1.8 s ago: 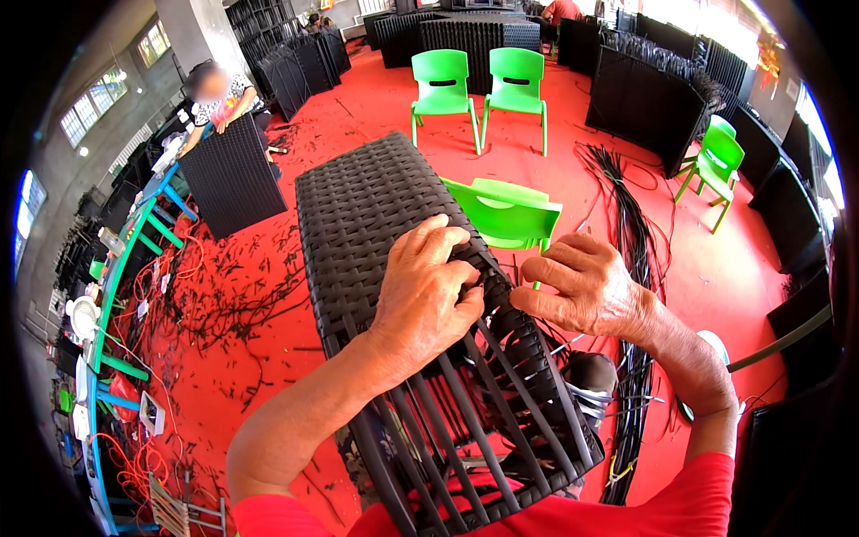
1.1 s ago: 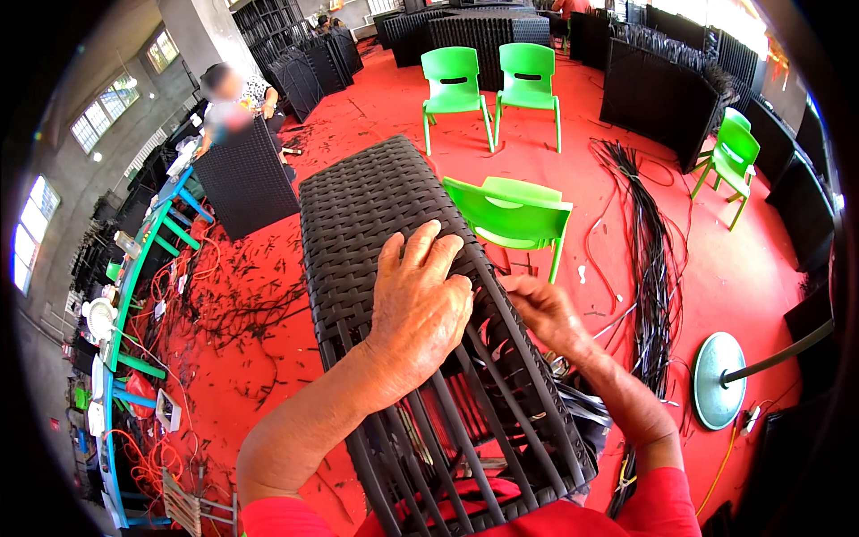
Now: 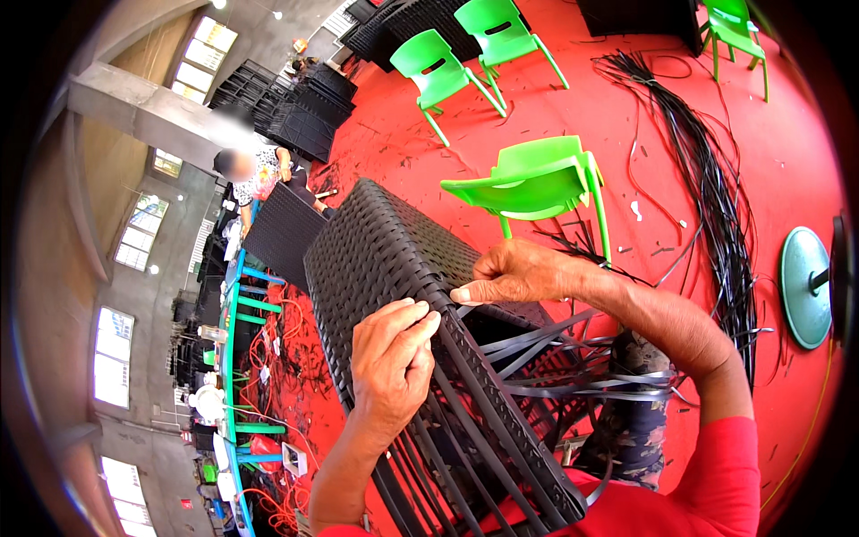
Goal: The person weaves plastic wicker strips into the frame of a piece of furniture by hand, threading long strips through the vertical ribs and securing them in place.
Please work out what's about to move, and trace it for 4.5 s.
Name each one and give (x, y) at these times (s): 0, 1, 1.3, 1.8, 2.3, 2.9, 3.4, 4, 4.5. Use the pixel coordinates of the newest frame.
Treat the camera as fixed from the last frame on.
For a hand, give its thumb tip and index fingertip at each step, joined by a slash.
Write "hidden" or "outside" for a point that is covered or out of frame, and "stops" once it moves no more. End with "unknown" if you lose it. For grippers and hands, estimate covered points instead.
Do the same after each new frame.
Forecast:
black partly woven wicker furniture frame: (436, 342) (428, 349) (425, 348) (423, 357) (412, 348) (412, 341) (394, 362) (415, 361) (406, 371)
long black plastic wicker strip: (464, 309) (462, 265) (568, 278) (614, 360) (614, 373) (550, 420) (443, 343) (332, 344) (314, 182)
left hand: (418, 338)/(434, 316) (396, 313)/(408, 325) (395, 307)/(401, 327) (430, 335)/(414, 338) (430, 362)/(410, 356) (442, 367)/(424, 363) (387, 361)/(414, 358) (407, 317)/(424, 333) (387, 327)/(392, 302)
right hand: (463, 302)/(501, 299) (517, 250)/(528, 246) (727, 246)/(729, 262) (798, 344)/(792, 358) (798, 367)/(795, 358) (789, 304)/(785, 295) (519, 328)/(456, 324) (435, 296)/(401, 252) (339, 216)/(364, 226)

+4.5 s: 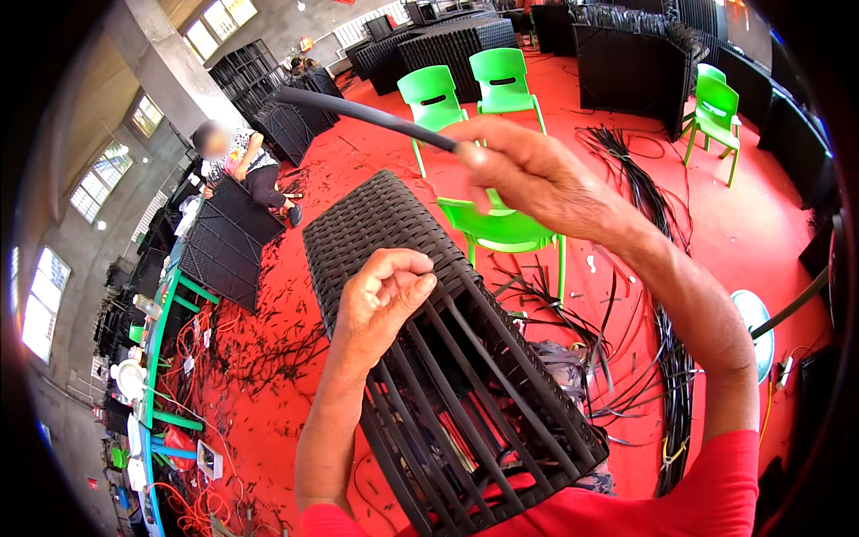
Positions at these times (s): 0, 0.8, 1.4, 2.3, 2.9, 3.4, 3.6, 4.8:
black partly woven wicker furniture frame: (432, 333) (437, 330) (439, 340) (442, 345) (445, 347) (444, 345) (444, 345) (434, 354)
long black plastic wicker strip: (423, 134) (491, 235) (430, 253) (433, 235) (500, 281) (502, 272) (500, 274) (399, 330)
left hand: (428, 284)/(427, 268) (433, 302)/(432, 291) (434, 305)/(433, 294) (440, 294)/(438, 280) (437, 302)/(431, 290) (451, 315)/(443, 296) (449, 311)/(446, 295) (374, 340)/(383, 335)
right hand: (467, 158)/(466, 178) (482, 270)/(481, 257) (465, 287)/(449, 267) (462, 252)/(468, 248) (539, 269)/(552, 263) (534, 259)/(545, 266) (534, 266)/(543, 273) (416, 329)/(436, 324)

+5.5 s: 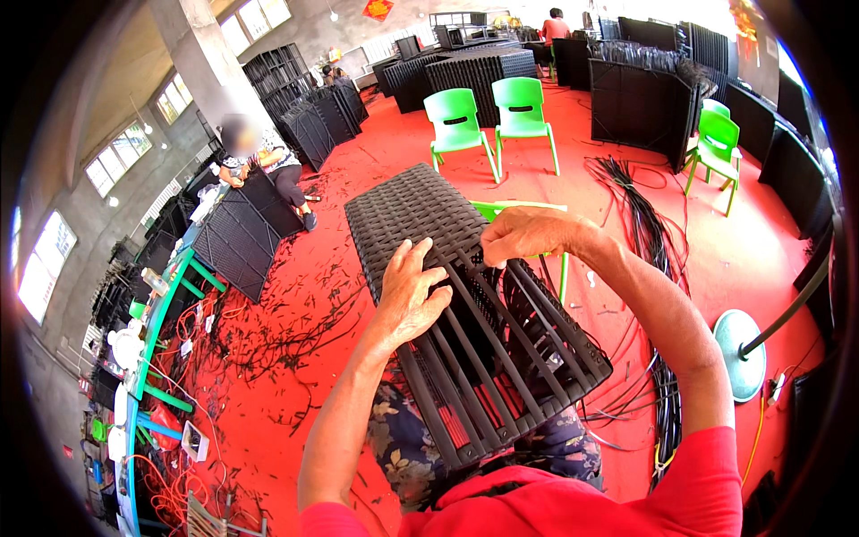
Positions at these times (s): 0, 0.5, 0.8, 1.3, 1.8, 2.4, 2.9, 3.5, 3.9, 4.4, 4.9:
black partly woven wicker furniture frame: (463, 298) (456, 298) (451, 299) (459, 300) (444, 302) (426, 302) (435, 306) (434, 308) (423, 313) (396, 320) (395, 326)
long black plastic wicker strip: (467, 258) (428, 276) (414, 296) (430, 293) (387, 301) (392, 314) (412, 312) (404, 310) (402, 322) (367, 345) (391, 330)
left hand: (446, 292)/(443, 278) (392, 272)/(396, 278) (403, 313)/(401, 308) (422, 310)/(419, 300) (353, 311)/(359, 315) (375, 327)/(376, 315) (397, 332)/(392, 319) (392, 315)/(393, 320) (388, 342)/(394, 353) (362, 351)/(370, 355) (393, 345)/(420, 336)
right hand: (487, 259)/(503, 262) (467, 263)/(467, 258) (424, 289)/(446, 296) (448, 290)/(463, 289) (427, 273)/(426, 269) (405, 307)/(427, 316) (428, 303)/(445, 316) (411, 307)/(425, 300) (412, 280)/(415, 270) (360, 334)/(365, 323) (370, 319)/(390, 312)

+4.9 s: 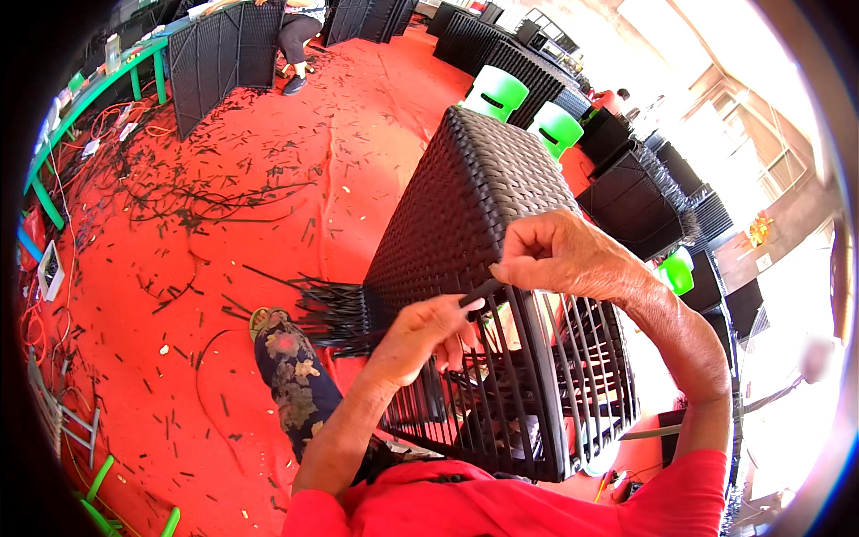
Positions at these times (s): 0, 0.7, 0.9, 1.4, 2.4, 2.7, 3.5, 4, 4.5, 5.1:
black partly woven wicker furniture frame: (490, 289) (483, 300) (474, 302) (473, 307) (466, 315) stops
long black plastic wicker strip: (481, 290) (481, 303) (452, 330) (456, 311) (440, 335) (408, 332) (436, 323) (413, 327) (416, 344) (424, 339)
left hand: (457, 304)/(477, 306) (468, 309)/(473, 322) (434, 329)/(439, 338) (457, 322)/(472, 306) (442, 330)/(443, 340) (411, 329)/(413, 334) (452, 329)/(467, 307) (455, 336)/(462, 336) (428, 337)/(426, 344) (424, 330)/(442, 326)
right hand: (502, 274)/(520, 278) (499, 275)/(507, 270) (472, 292)/(470, 281) (473, 300)/(470, 288) (458, 290)/(463, 289) (448, 311)/(455, 312) (454, 314)/(452, 300) (461, 315)/(456, 307) (447, 295)/(441, 294) (452, 320)/(455, 313)

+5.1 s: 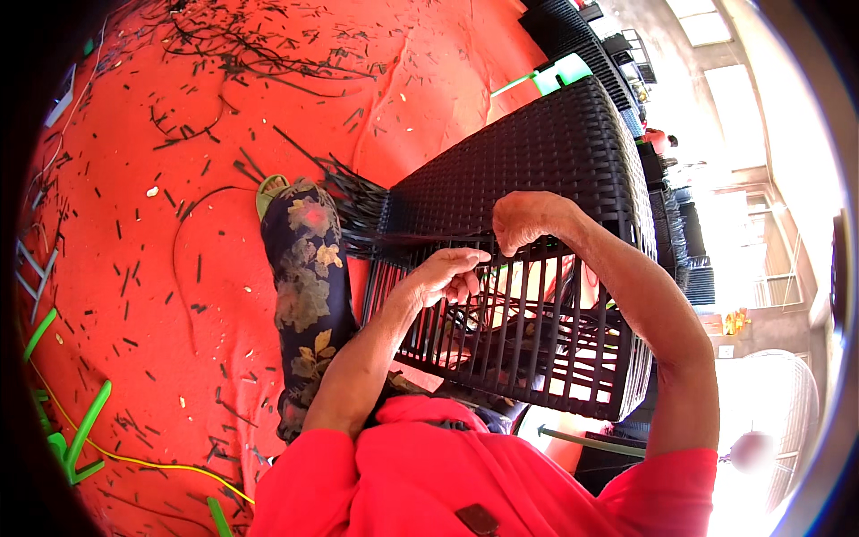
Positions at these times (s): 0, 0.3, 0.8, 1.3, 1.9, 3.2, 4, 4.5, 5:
black partly woven wicker furniture frame: (521, 252) (521, 250) (524, 248) (517, 253) (527, 250) (602, 277) (604, 261) (618, 260) (616, 257)
long black plastic wicker strip: (489, 258) (493, 255) (459, 240) (473, 253) (468, 263) (622, 263) (582, 246) (583, 238) (586, 218)
left hand: (473, 252)/(486, 255) (491, 264)/(504, 259) (450, 248)/(448, 256) (469, 259)/(481, 251) (455, 252)/(452, 258) (412, 288)/(423, 265) (424, 174)/(429, 159) (614, 248)/(627, 247) (624, 219)/(635, 222)
right hand: (514, 252)/(515, 247) (519, 251)/(517, 244) (479, 238)/(481, 245) (490, 250)/(495, 254) (467, 233)/(464, 211) (645, 314)/(651, 288) (615, 281)/(612, 268) (617, 271)/(618, 262) (617, 263)/(616, 258)

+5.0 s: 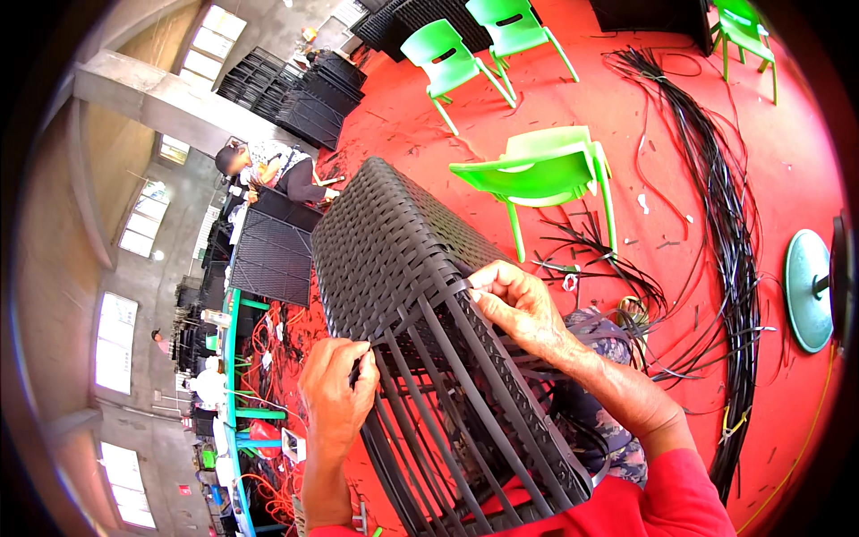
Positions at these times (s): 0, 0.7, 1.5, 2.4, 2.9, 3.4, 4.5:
black partly woven wicker furniture frame: (432, 333) (446, 309) (427, 305) (415, 335) (422, 329) (444, 317) (463, 289)
long black plastic wicker strip: (423, 306) (448, 300) (449, 319) (417, 332) (443, 308) (447, 281) (444, 306)
left hand: (361, 352)/(360, 344) (423, 289)/(435, 268) (394, 310)/(402, 299) (341, 352)/(340, 343) (389, 342)/(386, 318) (427, 282)/(444, 264) (445, 282)/(464, 261)
right hand: (474, 294)/(468, 292) (473, 298)/(466, 297) (457, 258)/(446, 295) (450, 257)/(438, 276) (444, 257)/(444, 274) (446, 257)/(437, 279) (452, 266)/(430, 280)

